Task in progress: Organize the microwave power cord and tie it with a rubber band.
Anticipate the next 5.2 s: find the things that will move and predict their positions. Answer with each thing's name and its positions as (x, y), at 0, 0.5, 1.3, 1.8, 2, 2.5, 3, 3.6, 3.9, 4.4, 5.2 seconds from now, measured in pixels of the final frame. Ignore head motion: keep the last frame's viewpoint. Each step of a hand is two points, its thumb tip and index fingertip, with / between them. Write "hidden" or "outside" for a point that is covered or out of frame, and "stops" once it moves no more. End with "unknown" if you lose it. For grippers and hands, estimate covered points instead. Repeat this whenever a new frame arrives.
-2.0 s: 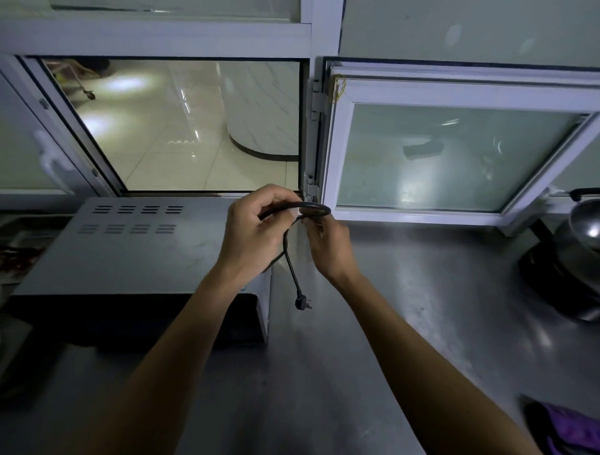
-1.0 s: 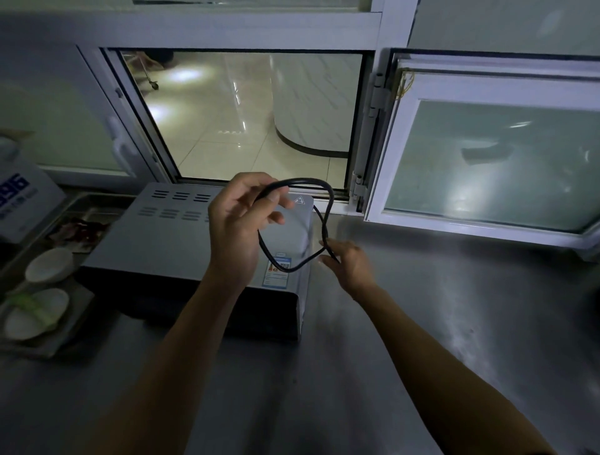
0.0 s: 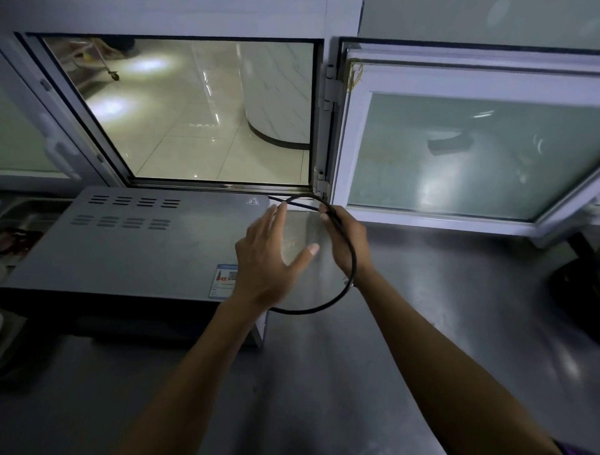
black power cord: (345, 239) (329, 246) (307, 218) (316, 222) (321, 220) (318, 209) (334, 208) (337, 210) (339, 207) (334, 190) (342, 206)
left hand: (313, 244)/(283, 203) (351, 257)/(304, 193) (299, 229)/(297, 243) (316, 231)/(315, 225) (310, 240)/(304, 238) (305, 209)/(313, 212) (319, 196)/(327, 198) (328, 212)/(326, 213) (334, 224)/(330, 208) (340, 224)/(328, 186) (336, 218)/(334, 210)
right hand: (324, 214)/(319, 213) (317, 222)/(309, 206) (327, 215)/(320, 206) (333, 215)/(327, 210) (345, 210)/(336, 203) (337, 214)/(334, 211) (320, 234)/(331, 212) (347, 220)/(344, 220) (349, 210)/(346, 210) (346, 189)/(342, 183) (351, 206)/(353, 187)

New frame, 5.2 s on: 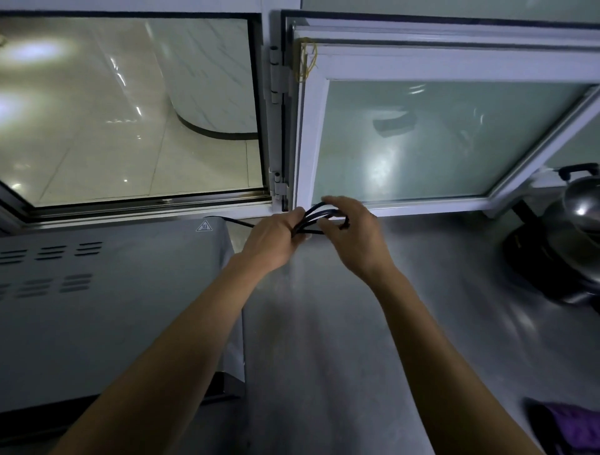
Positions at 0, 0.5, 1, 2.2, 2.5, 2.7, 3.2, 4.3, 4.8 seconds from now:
black power cord: (313, 219) (316, 236) (319, 234) (316, 218) (314, 205) (310, 200) (288, 169) (278, 178) (278, 182)
yellow rubber band: (307, 60) (307, 60) (307, 60) (307, 60) (307, 60) (307, 60) (311, 62) (304, 63) (304, 105)
left hand: (308, 232)/(304, 222) (301, 238)/(301, 235) (307, 237)/(300, 235) (295, 232)/(290, 231) (298, 219)/(290, 220) (293, 219)/(289, 221) (277, 188)/(276, 197) (272, 193)/(272, 204) (271, 196)/(272, 204)
right hand: (326, 219)/(324, 196) (333, 226)/(337, 239) (360, 218)/(360, 217) (358, 206)/(348, 200) (347, 183)/(344, 172) (342, 161)/(340, 151) (314, 70)/(319, 74) (309, 53)/(309, 66) (305, 88)/(309, 94)

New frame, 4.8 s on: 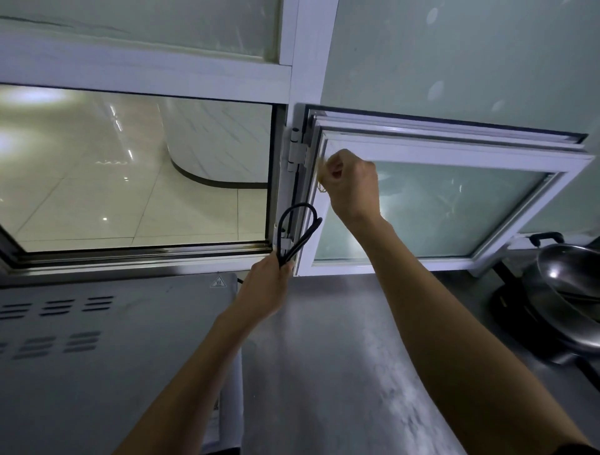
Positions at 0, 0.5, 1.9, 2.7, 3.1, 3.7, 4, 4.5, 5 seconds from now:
black power cord: (294, 244) (310, 269) (308, 274) (309, 277) (309, 278) (309, 280) (310, 280) (309, 270) (309, 274)
yellow rubber band: (322, 178) (362, 252) (343, 296) (352, 303) (354, 298) (365, 287) (365, 289) (340, 322) (324, 315)
left hand: (288, 257)/(287, 264) (301, 282)/(295, 290) (304, 287)/(297, 287) (304, 289)/(295, 293) (303, 290)/(294, 296) (305, 293)/(296, 299) (305, 293)/(296, 300) (307, 286)/(302, 295) (307, 289)/(306, 297)
right hand: (326, 167)/(329, 171) (364, 238)/(366, 240) (338, 304)/(350, 293) (349, 306)/(363, 297) (352, 302)/(363, 297) (365, 297)/(373, 293) (368, 299)/(375, 296) (339, 321)/(348, 318) (327, 317)/(334, 314)

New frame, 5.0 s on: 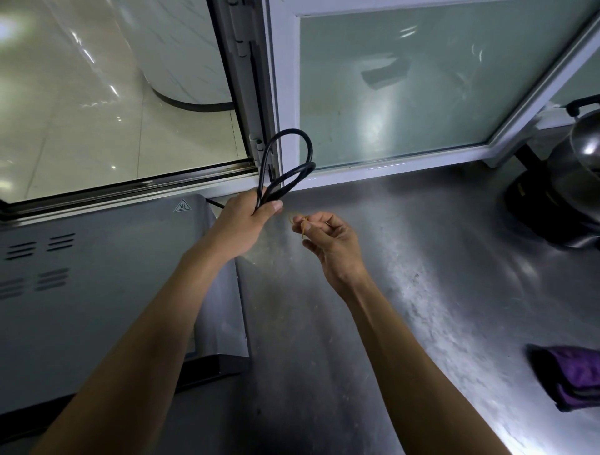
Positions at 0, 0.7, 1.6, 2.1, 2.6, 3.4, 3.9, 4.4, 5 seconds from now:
black power cord: (278, 182) (278, 187) (277, 191) (275, 193) (275, 193) (274, 194) (275, 198) stops
yellow rubber band: (300, 225) (294, 229) (286, 218) (285, 217) (289, 211) (306, 211) (330, 203) (342, 197) (345, 198)
left hand: (277, 199)/(279, 208) (279, 204)/(281, 214) (279, 209)/(278, 219) (278, 212)/(275, 224) (279, 211)/(282, 222) (277, 211)/(283, 222) (277, 214)/(282, 226) (278, 215)/(281, 224) (277, 218)/(276, 229)
right hand: (303, 226)/(309, 223) (295, 228)/(300, 225) (285, 219)/(292, 215) (285, 216)/(292, 214) (287, 212)/(291, 212) (303, 227)/(309, 213) (325, 214)/(335, 205) (338, 202)/(339, 202) (362, 193)/(337, 202)

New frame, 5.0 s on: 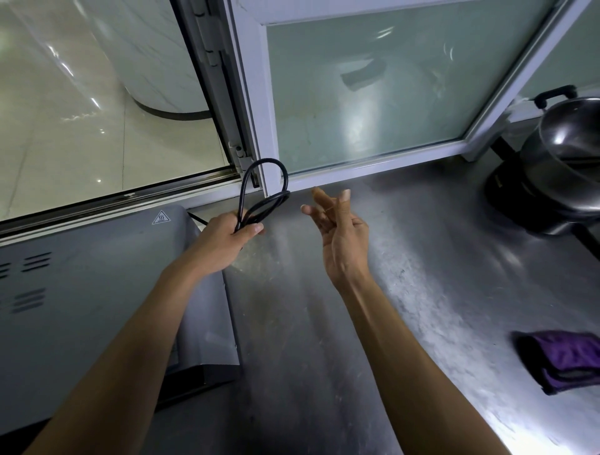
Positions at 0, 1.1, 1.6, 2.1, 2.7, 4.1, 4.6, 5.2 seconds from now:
black power cord: (257, 205) (261, 209) (273, 210) (279, 218) (284, 226) (284, 217) (276, 202) (273, 201)
yellow rubber band: (322, 200) (321, 207) (313, 195) (302, 200) (298, 209) (283, 223) (266, 209) (262, 206)
left hand: (258, 223)/(258, 234) (261, 226)/(254, 238) (266, 224)/(255, 228) (267, 230)/(260, 229) (270, 233)/(270, 225) (269, 222)/(265, 221) (271, 216)/(262, 220) (271, 213)/(261, 226)
right hand: (338, 194)/(314, 204) (311, 214)/(315, 198) (292, 208)/(313, 187) (282, 210)/(306, 196) (279, 217)/(306, 207) (288, 211)/(306, 207) (314, 188)/(285, 200) (295, 213)/(292, 207)

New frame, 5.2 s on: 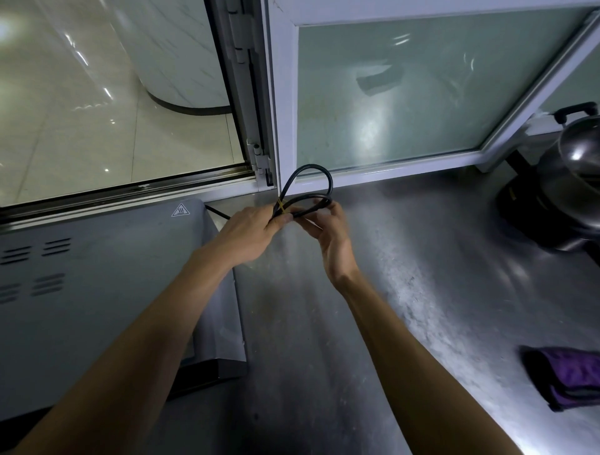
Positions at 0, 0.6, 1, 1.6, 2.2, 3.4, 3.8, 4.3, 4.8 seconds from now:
yellow rubber band: (281, 205) (279, 210) (277, 215) (276, 217) (276, 213) (288, 222) (284, 205) (285, 229) (282, 219)
left hand: (290, 213)/(278, 225) (287, 217)/(280, 232) (286, 221)/(275, 238) (287, 223)/(276, 239) (285, 220)/(277, 237) (282, 218)/(273, 237) (283, 210)/(275, 230) (285, 225)/(276, 243) (282, 221)/(274, 238)
right hand: (314, 214)/(310, 208) (311, 226)/(304, 204) (299, 215)/(296, 210) (296, 229)/(290, 220) (300, 224)/(297, 227) (321, 231)/(318, 245) (311, 237)/(314, 209) (295, 229)/(299, 219) (305, 229)/(305, 232)

